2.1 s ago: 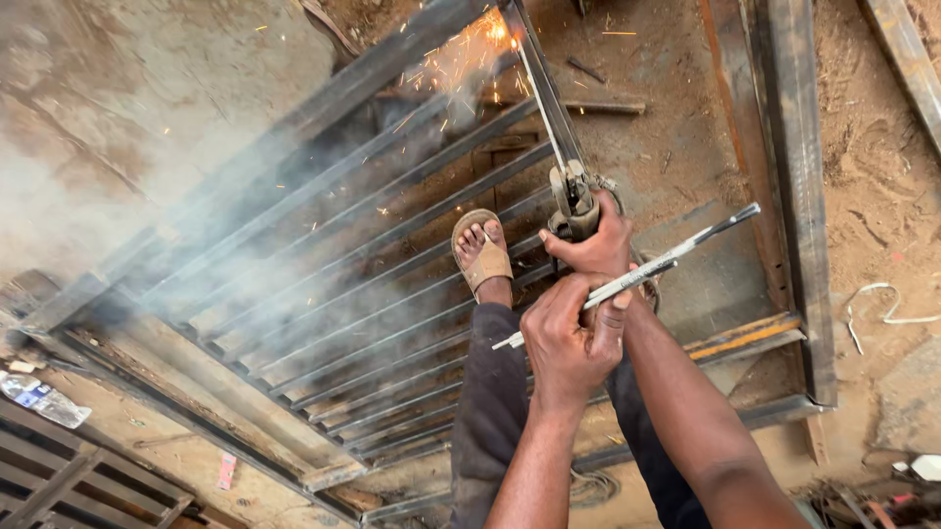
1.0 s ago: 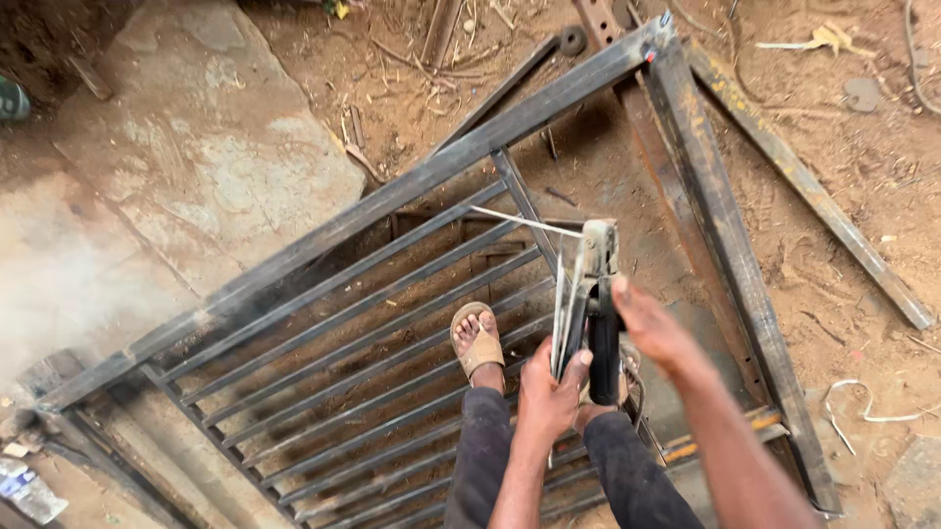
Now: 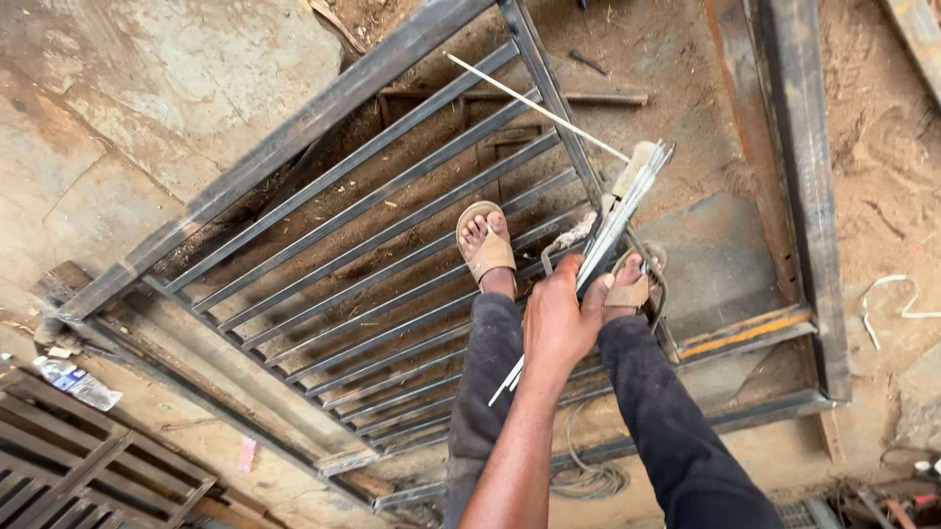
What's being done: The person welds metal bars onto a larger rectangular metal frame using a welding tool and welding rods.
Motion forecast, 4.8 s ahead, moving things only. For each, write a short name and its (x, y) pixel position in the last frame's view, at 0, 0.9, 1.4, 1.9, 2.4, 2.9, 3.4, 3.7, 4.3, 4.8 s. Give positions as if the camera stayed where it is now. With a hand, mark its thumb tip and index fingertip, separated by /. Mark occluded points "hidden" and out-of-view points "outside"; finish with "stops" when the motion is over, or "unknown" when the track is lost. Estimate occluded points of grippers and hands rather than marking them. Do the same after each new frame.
welding electrode holder with clamped rod: (617, 216) (622, 224) (621, 219) (619, 222) (663, 197) (597, 198) (562, 210) (565, 202) (574, 201) (572, 211)
bundle of welding rods: (585, 272) (588, 276) (587, 276) (584, 280) (599, 263) (563, 272) (597, 271) stops
left hand: (608, 278)/(582, 260) (607, 290)/(586, 268) (604, 291)/(586, 274) (601, 294)/(579, 276) (623, 280)/(608, 265) (573, 265)/(559, 274) (605, 271)/(581, 288) stops
right hand: (575, 256)/(573, 221) (568, 266)/(576, 226) (566, 272)/(578, 230) (584, 269)/(598, 221) (629, 279)/(629, 219) (561, 248)/(596, 202) (545, 247)/(579, 212) (549, 241)/(580, 204) (551, 243)/(588, 203) (550, 252)/(587, 221)

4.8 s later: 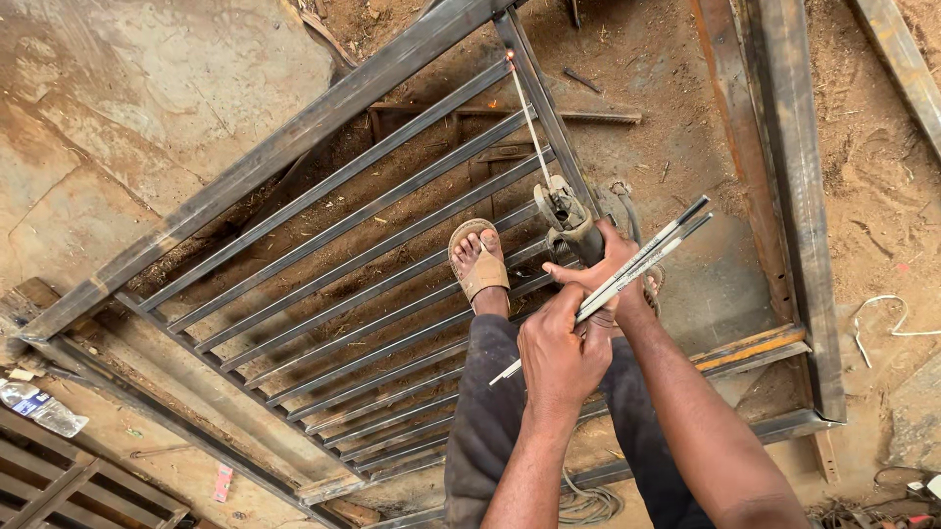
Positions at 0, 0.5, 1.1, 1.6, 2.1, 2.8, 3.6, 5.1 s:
welding electrode holder with clamped rod: (572, 226) (572, 226) (568, 223) (628, 192) (559, 216) (569, 214) (571, 216) (642, 191)
bundle of welding rods: (604, 292) (600, 293) (600, 292) (482, 305) (556, 304) (543, 286) (552, 279) (592, 253)
left hand: (612, 293)/(584, 314) (610, 295)/(580, 315) (607, 293)/(582, 315) (512, 300)/(519, 305) (559, 281)/(560, 262) (565, 267)/(557, 251) (574, 264)/(572, 258) (603, 251)/(590, 232)
right hand: (549, 268)/(587, 236) (546, 266)/(582, 234) (544, 268)/(582, 235) (586, 229)/(601, 217) (561, 263)/(593, 215) (548, 258)/(579, 212) (556, 259)/(583, 224) (608, 224)/(607, 209)

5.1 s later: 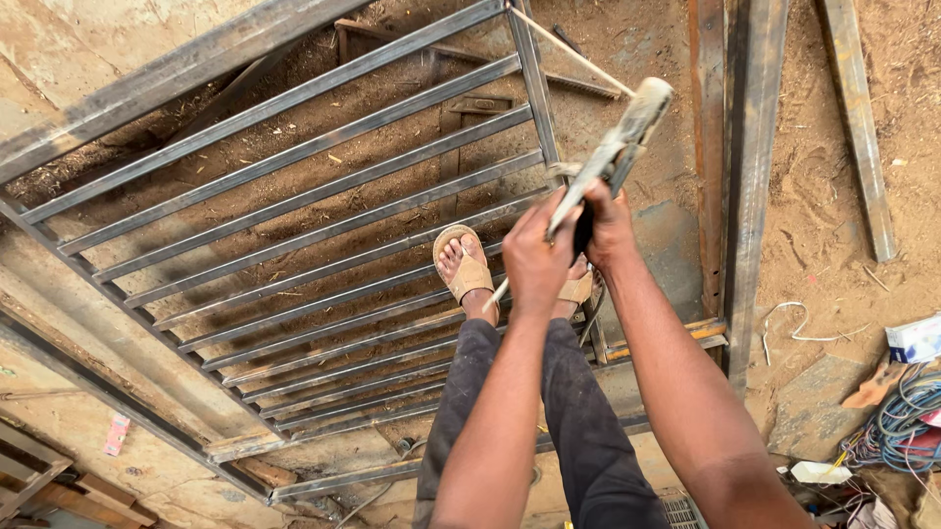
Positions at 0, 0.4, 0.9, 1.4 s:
welding electrode holder with clamped rod: (617, 159) (558, 144) (596, 157) (558, 160)
bundle of welding rods: (562, 213) (538, 223) (555, 222) (531, 227)
left hand: (573, 212)/(563, 192) (530, 223)/(526, 201) (549, 230)/(541, 196) (532, 235)/(524, 208)
right hand: (580, 187)/(579, 175) (528, 193)/(552, 159) (548, 196)/(565, 178) (528, 208)/(556, 177)

